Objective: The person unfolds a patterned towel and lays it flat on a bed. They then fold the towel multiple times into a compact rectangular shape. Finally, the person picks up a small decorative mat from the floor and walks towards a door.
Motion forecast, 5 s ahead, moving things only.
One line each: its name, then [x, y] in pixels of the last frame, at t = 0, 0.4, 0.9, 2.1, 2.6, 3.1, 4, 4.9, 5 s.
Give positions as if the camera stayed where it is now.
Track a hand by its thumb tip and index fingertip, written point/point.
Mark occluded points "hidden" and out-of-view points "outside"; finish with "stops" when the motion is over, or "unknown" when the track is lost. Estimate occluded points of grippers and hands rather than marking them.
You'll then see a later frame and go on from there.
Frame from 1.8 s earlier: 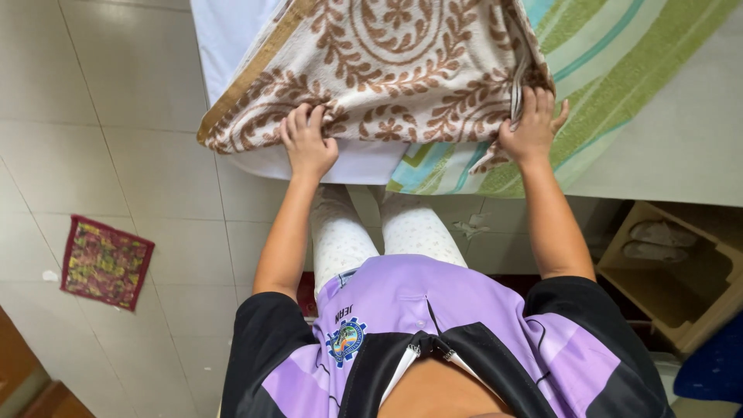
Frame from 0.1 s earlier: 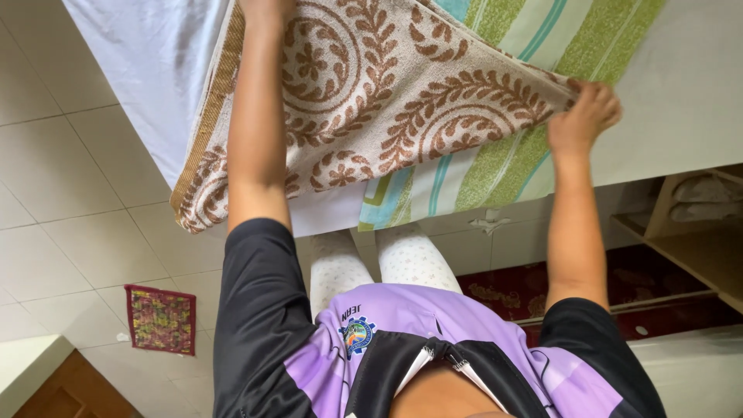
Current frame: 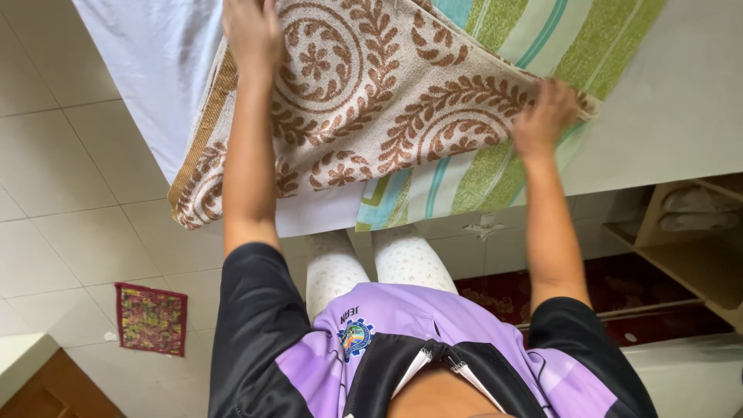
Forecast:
brown and cream patterned towel: [354, 104] [328, 90] [326, 93] [306, 102] [312, 100] [328, 82] [322, 78] [326, 65] [326, 64]
left hand: [267, 1]/outside [198, 122]/[186, 119] [249, 158]/[252, 152] [140, 207]/[141, 203] [152, 197]/[145, 194] [165, 189]/[156, 186] [303, 107]/[279, 78] [325, 127]/[314, 100] [338, 136]/[323, 110]
right hand: [531, 106]/[541, 80] outside [333, 163]/[319, 155] [254, 195]/[242, 189] [244, 198]/[225, 171] [342, 120]/[361, 76] [392, 42]/[381, 13] outside outside

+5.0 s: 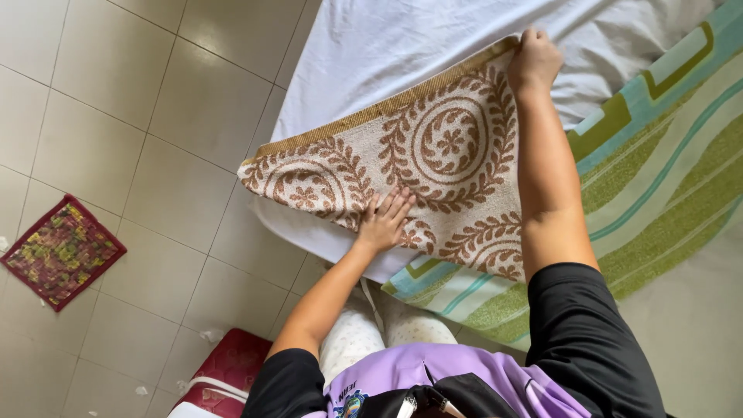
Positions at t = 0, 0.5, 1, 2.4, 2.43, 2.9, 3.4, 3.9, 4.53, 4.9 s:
brown and cream patterned towel: [435, 168] [425, 182] [421, 179] [435, 203] [436, 207] [428, 199] [432, 196] [434, 185] [431, 184] [433, 190]
left hand: [407, 221]/[412, 196] [397, 249]/[411, 235] [351, 208]/[354, 187] [288, 238]/[287, 220] [294, 243]/[298, 228] [298, 235]/[305, 217] [315, 215]/[305, 201] [358, 222]/[348, 198] [363, 211]/[349, 182] [389, 216]/[384, 187]
right hand: [524, 43]/[525, 39] [451, 123]/[469, 95] [493, 215]/[518, 196] [524, 312]/[538, 299] [519, 312]/[532, 299] [497, 287]/[502, 286] [515, 267]/[531, 268] [478, 260]/[484, 255] [464, 251]/[487, 237] [449, 238]/[456, 227]

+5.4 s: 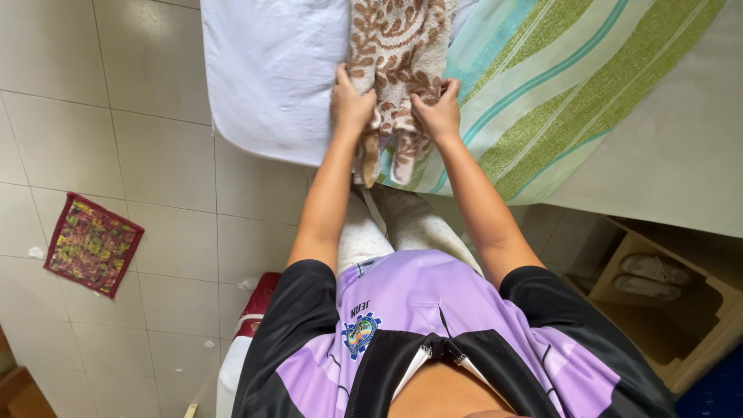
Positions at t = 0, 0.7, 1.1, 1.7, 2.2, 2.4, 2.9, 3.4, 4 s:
brown and cream patterned towel: [397, 60] [402, 44] [388, 24] [410, 24] outside outside outside outside outside
left hand: [377, 92]/[349, 68] [433, 91]/[399, 51] [390, 84]/[364, 49] [395, 1]/outside outside outside [306, 15]/outside [274, 4]/outside [283, 12]/outside
right hand: [413, 94]/[443, 82] [433, 115]/[410, 98] [423, 112]/[407, 111] [425, 80]/[451, 17] outside outside [310, 39]/[362, 27] [325, 64]/[338, 62] [310, 61]/[322, 61]

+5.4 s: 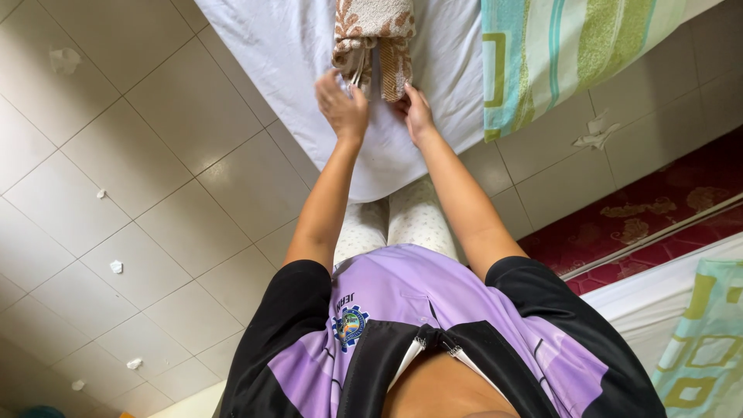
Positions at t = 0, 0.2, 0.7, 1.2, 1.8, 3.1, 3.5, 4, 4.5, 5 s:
brown and cream patterned towel: [374, 23] [374, 22] [375, 12] outside outside outside outside outside outside outside
left hand: [355, 89]/[335, 77] [376, 85]/[356, 56] [355, 58]/[353, 58] [352, 74]/[343, 62] outside outside outside outside outside outside
right hand: [407, 84]/[397, 83] [405, 84]/[401, 80] [398, 73]/[405, 57] [429, 58]/[428, 51] outside outside outside outside outside outside

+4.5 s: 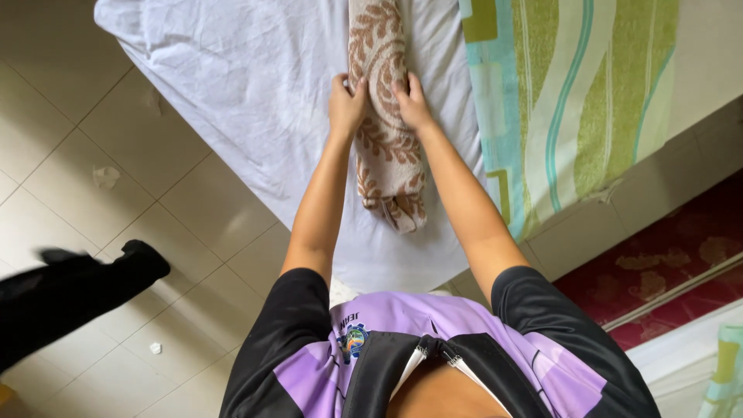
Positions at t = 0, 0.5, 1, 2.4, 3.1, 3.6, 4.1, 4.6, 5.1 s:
brown and cream patterned towel: [381, 99] [372, 128] [370, 162] [387, 164] [384, 188] [384, 204] [389, 191] [394, 209] [394, 197]
left hand: [363, 77]/[345, 72] [356, 150]/[342, 143] [383, 231]/[343, 211] [371, 242]/[374, 243] [367, 259]/[365, 264] [386, 239]/[373, 231] [363, 220]/[362, 215] [374, 245]/[366, 239] [380, 242]/[373, 228]
right hand: [395, 80]/[404, 66] [390, 152]/[399, 136] [383, 219]/[409, 187] [421, 237]/[423, 225] [420, 245]/[435, 236] [399, 233]/[414, 221] [419, 213]/[409, 211] [411, 237]/[417, 229] [426, 217]/[415, 212]

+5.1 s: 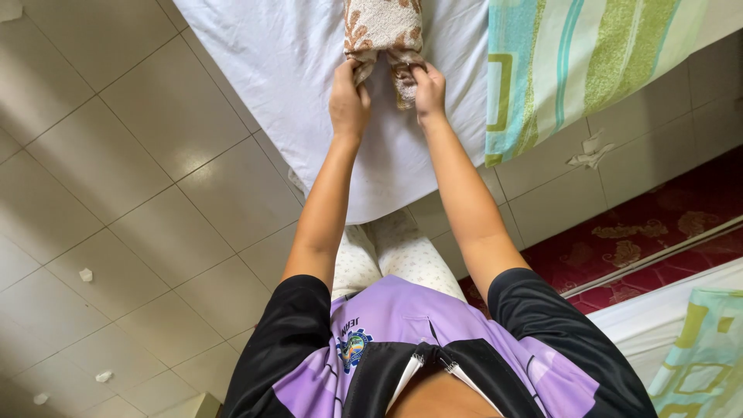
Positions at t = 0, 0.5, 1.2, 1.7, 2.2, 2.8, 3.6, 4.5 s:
brown and cream patterned towel: [383, 26] [381, 26] [380, 34] [383, 36] [380, 33] [382, 31] [386, 26] [385, 8]
left hand: [360, 85]/[354, 60] [355, 97]/[352, 73] [341, 105]/[335, 98] [360, 126]/[349, 97] [367, 77]/[353, 65] [360, 99]/[347, 83] [366, 99]/[360, 82] [373, 78]/[349, 28]
right hand: [415, 64]/[403, 57] [409, 105]/[414, 83] [415, 107]/[406, 115] [396, 119]/[453, 92] [398, 78]/[397, 73] [409, 102]/[404, 99] [393, 73]/[409, 69] [410, 62]/[427, 60]

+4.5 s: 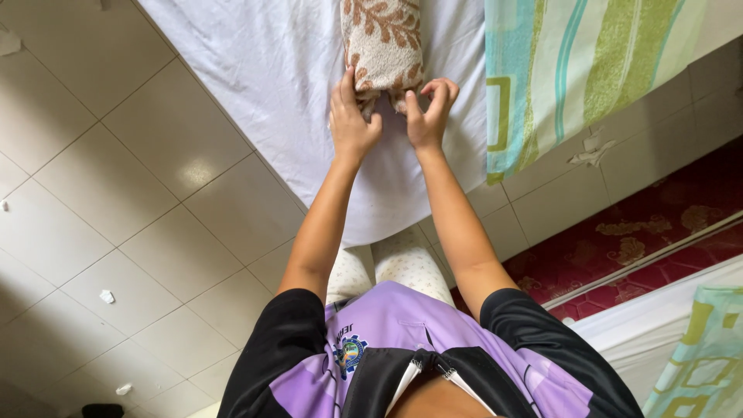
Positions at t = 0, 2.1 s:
brown and cream patterned towel: [382, 44] outside
left hand: [373, 112]/[347, 67] outside
right hand: [409, 93]/[426, 90] outside

